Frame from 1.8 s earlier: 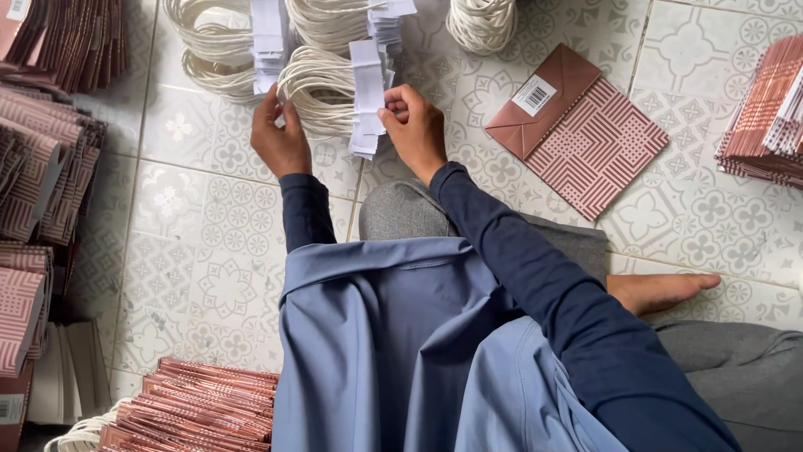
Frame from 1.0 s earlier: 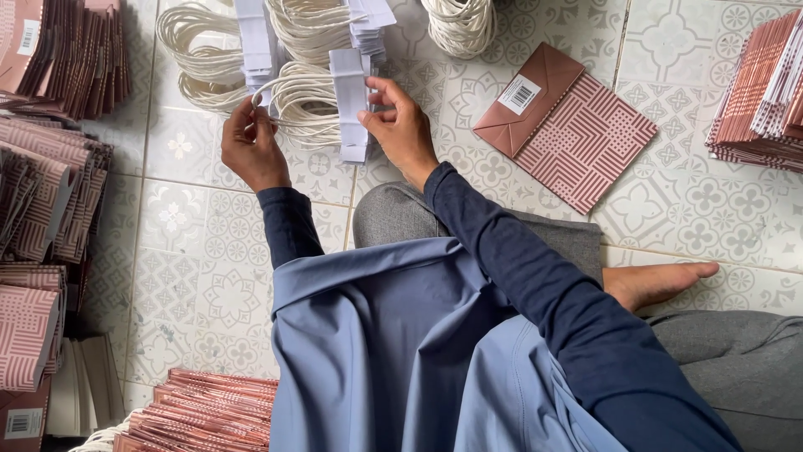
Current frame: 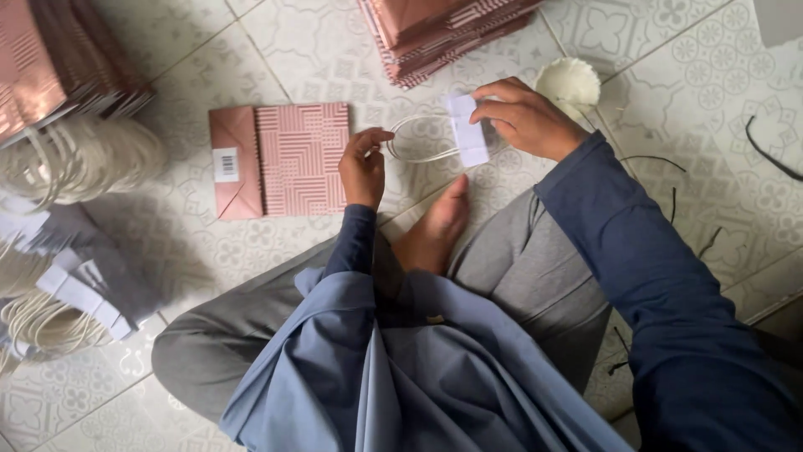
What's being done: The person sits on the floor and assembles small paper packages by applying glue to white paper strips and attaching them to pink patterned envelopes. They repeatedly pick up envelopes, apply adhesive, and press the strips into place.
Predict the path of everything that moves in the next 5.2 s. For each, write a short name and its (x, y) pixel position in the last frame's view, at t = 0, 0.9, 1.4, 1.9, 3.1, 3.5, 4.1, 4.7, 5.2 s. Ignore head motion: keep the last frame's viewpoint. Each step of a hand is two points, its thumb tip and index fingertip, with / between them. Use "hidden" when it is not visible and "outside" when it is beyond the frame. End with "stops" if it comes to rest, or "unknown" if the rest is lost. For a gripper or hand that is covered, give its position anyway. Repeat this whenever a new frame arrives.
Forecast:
white cord handle with paper strip: (445, 133) (455, 132) (452, 129) (451, 133) (451, 135) (448, 135) (447, 137) (370, 182) (360, 185)
thin glue applicator stick: hidden (590, 98) (577, 114) (481, 108) (477, 140) (467, 116) (483, 86) (479, 107) (471, 116)
left hand: (372, 156)/(389, 137) (449, 165)/(446, 118) (461, 168)/(450, 145) (455, 157)/(432, 119) (455, 160)/(433, 121) (453, 158)/(429, 124) (450, 164)/(424, 131) (378, 212)/(349, 164) (443, 156)/(430, 119)
right hand: (501, 114)/(477, 119) (599, 108)/(607, 93) (589, 124)/(583, 120) (491, 98)/(487, 99) (487, 134)/(478, 136) (480, 120)/(471, 121) (514, 81)/(511, 81) (498, 97)/(493, 98) (487, 92)/(481, 95)

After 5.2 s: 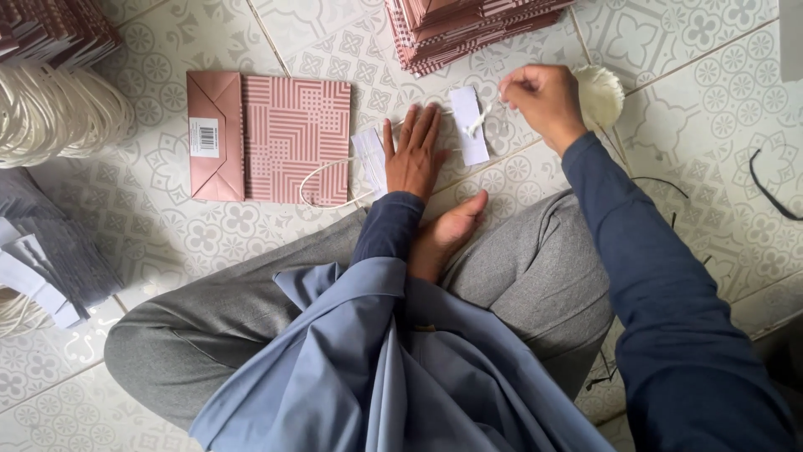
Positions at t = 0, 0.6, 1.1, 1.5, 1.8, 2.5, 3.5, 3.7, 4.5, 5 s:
pink patterned paper bag: (269, 138) (269, 138) (269, 138) (269, 138) (269, 138) (269, 138) (269, 138) (269, 138) (260, 129) (241, 137)
white cord handle with paper strip: (355, 173) (355, 173) (355, 173) (355, 173) (355, 173) (355, 173) (355, 173) (355, 173) (436, 128) (361, 135)
white cord handle with paper strip: (455, 128) (455, 128) (457, 128) (456, 128) (457, 127) (456, 127) (522, 121) (516, 126) (506, 128) (501, 129)
thin glue applicator stick: (488, 112) (488, 155) (480, 92) (484, 133) (485, 147) (621, 109) stops
left hand: (447, 150)/(439, 109) (449, 151)/(438, 109) (451, 151)/(439, 108) (450, 151)/(439, 108) (450, 151)/(439, 108) (448, 150)/(438, 107) (506, 174)/(481, 118) (492, 190)/(453, 129) (339, 160)/(297, 119) (297, 154)/(279, 127)
right hand: (508, 88)/(500, 90) (508, 171)/(489, 175) (490, 91)/(481, 93) (497, 155)/(491, 162) (503, 173)/(491, 179) (671, 109)/(650, 109) (557, 130)/(557, 107) (490, 127)/(490, 115) (454, 136)/(448, 119) (362, 121)/(356, 113)

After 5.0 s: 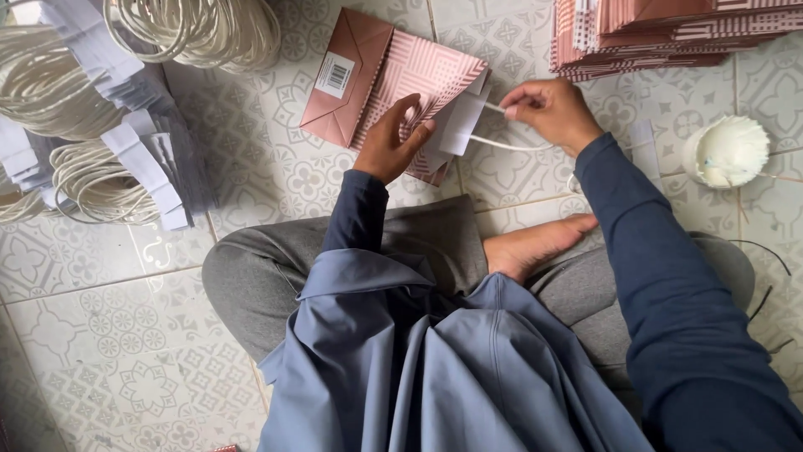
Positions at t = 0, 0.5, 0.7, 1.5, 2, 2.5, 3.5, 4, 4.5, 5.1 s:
pink patterned paper bag: (393, 95) (396, 90) (398, 86) (400, 85) (402, 87) (402, 89) (403, 74) (401, 69) (392, 75) (423, 43)
white cord handle with paper strip: (481, 126) (475, 141) (475, 140) (478, 143) (482, 144) (487, 144) (490, 144) (490, 136) (492, 151) (572, 123)
left hand: (434, 127)/(420, 97) (445, 125)/(436, 103) (446, 125)/(439, 104) (457, 132)/(442, 105) (461, 136)/(448, 102) (471, 140)/(448, 108) (487, 95)/(489, 57) (487, 93)/(487, 54) (483, 95)/(481, 53) (386, 97)/(392, 74)
right hand: (504, 112)/(501, 103) (504, 110)/(487, 112) (506, 107)/(487, 108) (510, 109)/(487, 109) (508, 108)/(488, 111) (510, 110)/(488, 114) (503, 102)/(492, 101) (503, 102)/(492, 83) (492, 74)/(496, 16) (484, 129)/(459, 120)

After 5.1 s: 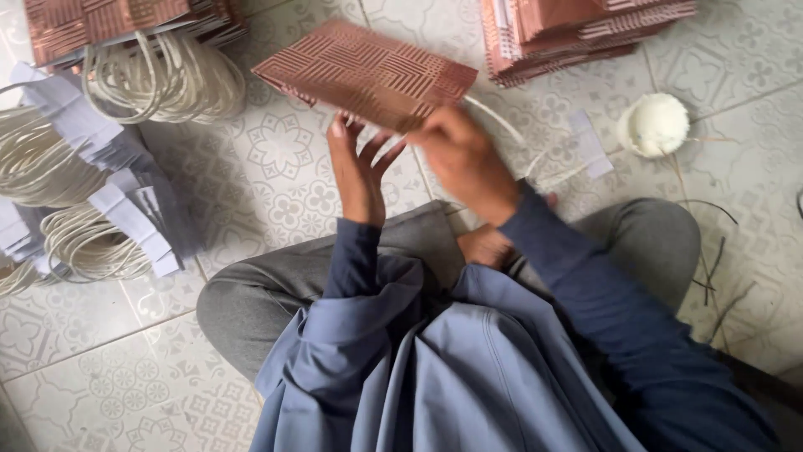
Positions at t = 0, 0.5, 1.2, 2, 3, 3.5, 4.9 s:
pink patterned paper bag: (366, 78) (392, 109) (393, 99) (391, 99) (383, 96) (380, 100) (381, 102)
white cord handle with paper strip: (496, 123) (458, 161) stops
white cord handle with paper strip: (575, 151) (560, 160) (556, 130) (520, 155) (454, 156) (450, 167) (451, 169)
left hand: (344, 126)/(348, 107) (436, 192)/(445, 167) (406, 166)/(417, 130) (406, 153)/(419, 135) (401, 149)/(416, 137) (404, 155)/(416, 139) (412, 161)/(416, 143)
right hand: (434, 140)/(410, 136) (549, 139)/(552, 136) (591, 135)/(591, 130) (552, 160)/(548, 144) (467, 142)/(462, 134) (462, 147)/(460, 144) (466, 152)/(461, 145)

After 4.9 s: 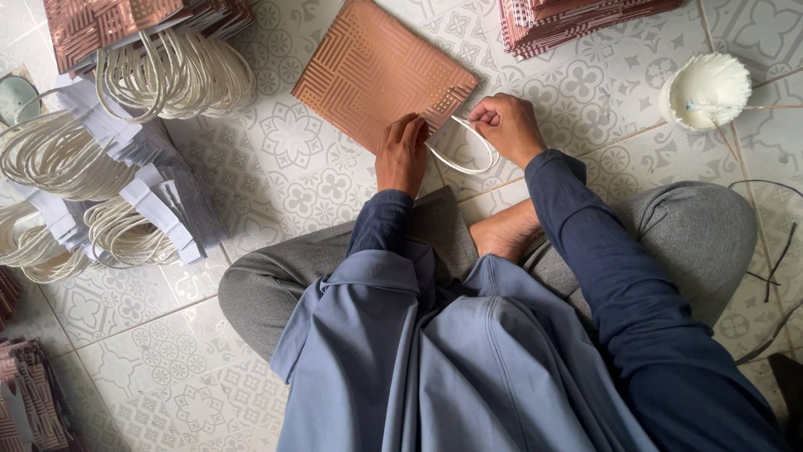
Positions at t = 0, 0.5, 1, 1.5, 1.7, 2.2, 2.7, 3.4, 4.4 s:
pink patterned paper bag: (384, 79) (384, 78) (385, 79) (383, 79) (379, 74) (373, 66) (370, 62) (384, 79) (383, 75)
left hand: (420, 140)/(423, 121) (422, 137)/(423, 121) (424, 135)/(424, 122) (451, 80)/(451, 48) (472, 74)/(472, 39) (473, 70)/(470, 35) (470, 66)/(468, 30) (443, 107)/(439, 69) (448, 114)/(446, 78)
right hand: (476, 128)/(470, 121) (475, 128)/(470, 121) (471, 138)/(469, 117) (474, 128)/(467, 122) (472, 124)/(467, 119) (473, 117)/(475, 111) (470, 123)/(473, 100) (469, 132)/(474, 103) (465, 116)/(465, 108)

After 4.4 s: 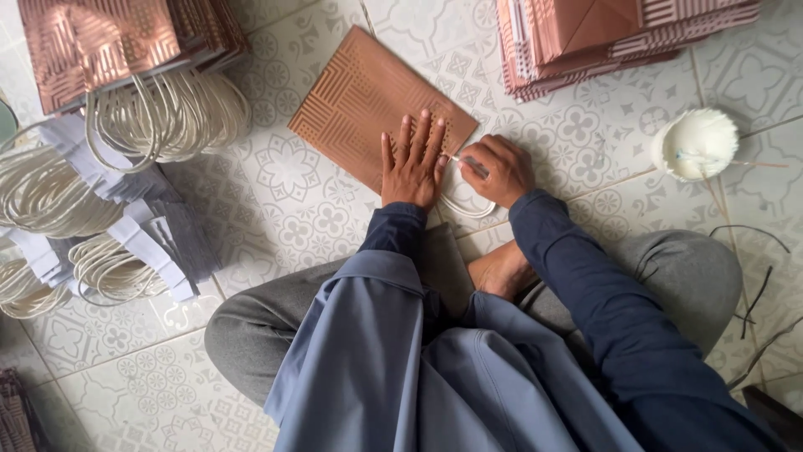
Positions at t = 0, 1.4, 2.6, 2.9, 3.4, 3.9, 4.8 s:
pink patterned paper bag: (381, 116) (377, 105) (381, 121) (392, 128) (94, 73) (95, 62) outside
white cord handle with paper strip: (467, 188) (467, 188) (465, 188) (465, 207) (137, 162) (128, 107) (131, 96)
white cord handle with paper strip: (468, 191) (473, 187) (467, 188) (469, 205) (156, 153) (139, 104) (133, 100)
left hand: (446, 156)/(444, 120) (479, 105)/(490, 68) (400, 203)/(358, 185) (397, 204)/(355, 182) outside (24, 105)/(37, 103) (482, 49)/outside
right hand: (463, 160)/(464, 154) (482, 147)/(485, 139) (463, 134)/(475, 120) (476, 142)/(488, 122) (169, 74)/(183, 21) (154, 60)/(120, 29) outside

